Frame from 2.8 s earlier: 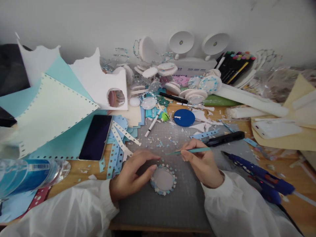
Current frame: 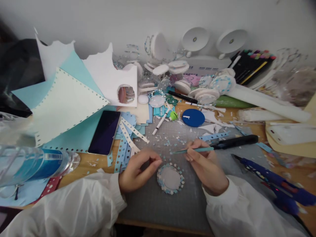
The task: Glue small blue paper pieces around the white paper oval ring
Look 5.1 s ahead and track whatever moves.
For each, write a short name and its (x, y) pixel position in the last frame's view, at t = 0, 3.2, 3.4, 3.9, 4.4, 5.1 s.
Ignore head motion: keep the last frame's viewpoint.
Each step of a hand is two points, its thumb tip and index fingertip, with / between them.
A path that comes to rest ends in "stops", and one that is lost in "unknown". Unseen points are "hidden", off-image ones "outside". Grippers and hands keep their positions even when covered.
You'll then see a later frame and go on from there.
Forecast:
teal tweezers: (193, 151) (146, 188) (145, 187) (147, 188) stops
dark blue hot glue gun: (275, 181) (295, 163) (226, 144) (204, 157) (204, 158) (203, 160)
left hand: (159, 162)/(161, 165) (160, 175)/(153, 186) (160, 174)/(153, 185) (162, 176)/(152, 187) stops
right hand: (189, 150)/(193, 151) (252, 160)/(273, 163) (210, 153)/(216, 159) (191, 161)/(195, 166) (191, 161)/(194, 165) (192, 158)/(196, 155)

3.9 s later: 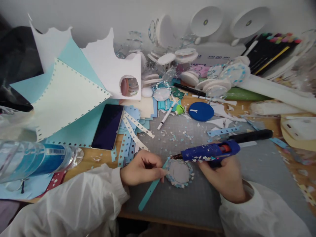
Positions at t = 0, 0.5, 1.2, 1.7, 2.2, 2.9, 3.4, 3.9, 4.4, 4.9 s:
teal tweezers: (154, 184) (154, 185) (155, 184) (155, 184) (163, 192) (264, 178) (227, 152) (210, 158) (209, 159) (207, 156)
dark blue hot glue gun: (211, 152) (211, 153) (210, 155) (242, 162) (286, 172) stops
left hand: (169, 172)/(159, 184) (168, 172)/(160, 185) (169, 173)/(160, 185) (169, 173)/(162, 184) (173, 172)/(172, 185) (183, 165)/(185, 158) (177, 163)/(178, 164) stops
right hand: (199, 156)/(203, 162) (199, 156)/(203, 161) (200, 154)/(205, 151) unknown

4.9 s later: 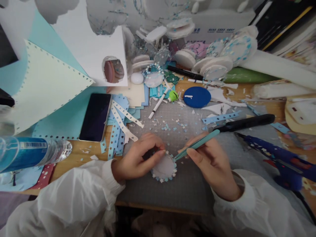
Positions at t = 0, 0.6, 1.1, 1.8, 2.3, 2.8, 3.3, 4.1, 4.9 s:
teal tweezers: (197, 145) (194, 145) (191, 142) (228, 135) (199, 138) (217, 133) (190, 155) (191, 158) (190, 159)
white paper oval ring with blue trim: (164, 167) (164, 166) (165, 167) (165, 176) (164, 181) (163, 185) stops
left hand: (164, 152)/(165, 154) (163, 153)/(165, 155) (163, 155)/(167, 154) (165, 159)/(168, 160) (166, 165)/(168, 166) (166, 171)/(172, 172) (163, 156)/(162, 150) (160, 160)/(155, 160) (163, 153)/(156, 153)
right hand: (188, 149)/(188, 147) (185, 149)/(186, 148) (187, 145)/(185, 144) (202, 133)/(209, 129) (185, 135)/(189, 136) (199, 130)/(209, 132) (184, 161)/(196, 158) (187, 164)/(199, 158) (181, 166)/(191, 165)

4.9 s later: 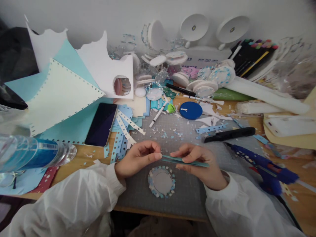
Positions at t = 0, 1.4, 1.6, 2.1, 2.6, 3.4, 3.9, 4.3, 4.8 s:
teal tweezers: (186, 161) (187, 169) (187, 171) (188, 166) (186, 166) (200, 145) (189, 150) (190, 149) (193, 146)
left hand: (163, 155)/(157, 157) (163, 165)/(156, 167) (163, 169)/(155, 169) (161, 170)/(160, 164) (162, 163)/(156, 163) (152, 147)/(149, 157) (155, 144)/(150, 150) (157, 146)/(155, 147) (158, 147)/(156, 151)
right hand: (178, 168)/(186, 165) (184, 173)/(187, 178) (184, 177)/(188, 179) (185, 172)/(191, 171) (181, 171)/(187, 172) (190, 145)/(198, 145) (180, 147)/(183, 151) (182, 148)/(187, 150) (183, 145)/(190, 147)

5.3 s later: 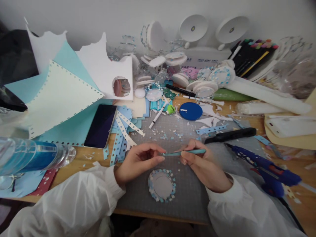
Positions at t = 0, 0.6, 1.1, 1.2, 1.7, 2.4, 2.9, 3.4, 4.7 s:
teal tweezers: (185, 153) (185, 153) (189, 155) (190, 156) (191, 161) (190, 159) (190, 158) (199, 171) (138, 175)
white paper oval ring with blue trim: (162, 186) (162, 186) (162, 186) (162, 186) (162, 186) (162, 186) (162, 186) (162, 186) (164, 173)
left hand: (165, 159)/(165, 154) (162, 157)/(161, 158) (162, 152)/(160, 158) (163, 153)/(160, 158) (163, 157)/(161, 159) (162, 160)/(162, 161) (163, 160)/(162, 161) (157, 153)/(161, 160) (155, 160)/(148, 171)
right hand: (183, 152)/(191, 153) (183, 152)/(191, 153) (185, 156)/(193, 155) (184, 157)/(193, 156) (183, 162)/(193, 163) (183, 160)/(192, 159) (184, 159)/(192, 158) (187, 163)/(184, 170) (172, 170)/(177, 181)

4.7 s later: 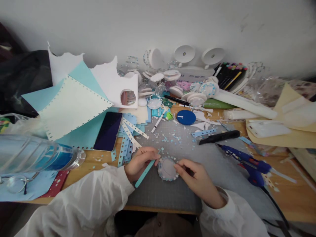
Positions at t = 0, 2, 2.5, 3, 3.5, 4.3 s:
teal tweezers: (148, 169) (154, 175) (156, 175) (153, 169) (152, 168) (153, 167)
dark blue hot glue gun: (247, 161) (247, 161) (247, 161) (266, 149) (200, 142) (193, 145)
left hand: (161, 156)/(155, 166) (166, 165)/(155, 173) (165, 165)/(159, 175) (162, 156)/(158, 168) (164, 157)/(155, 168) (165, 155)/(156, 167)

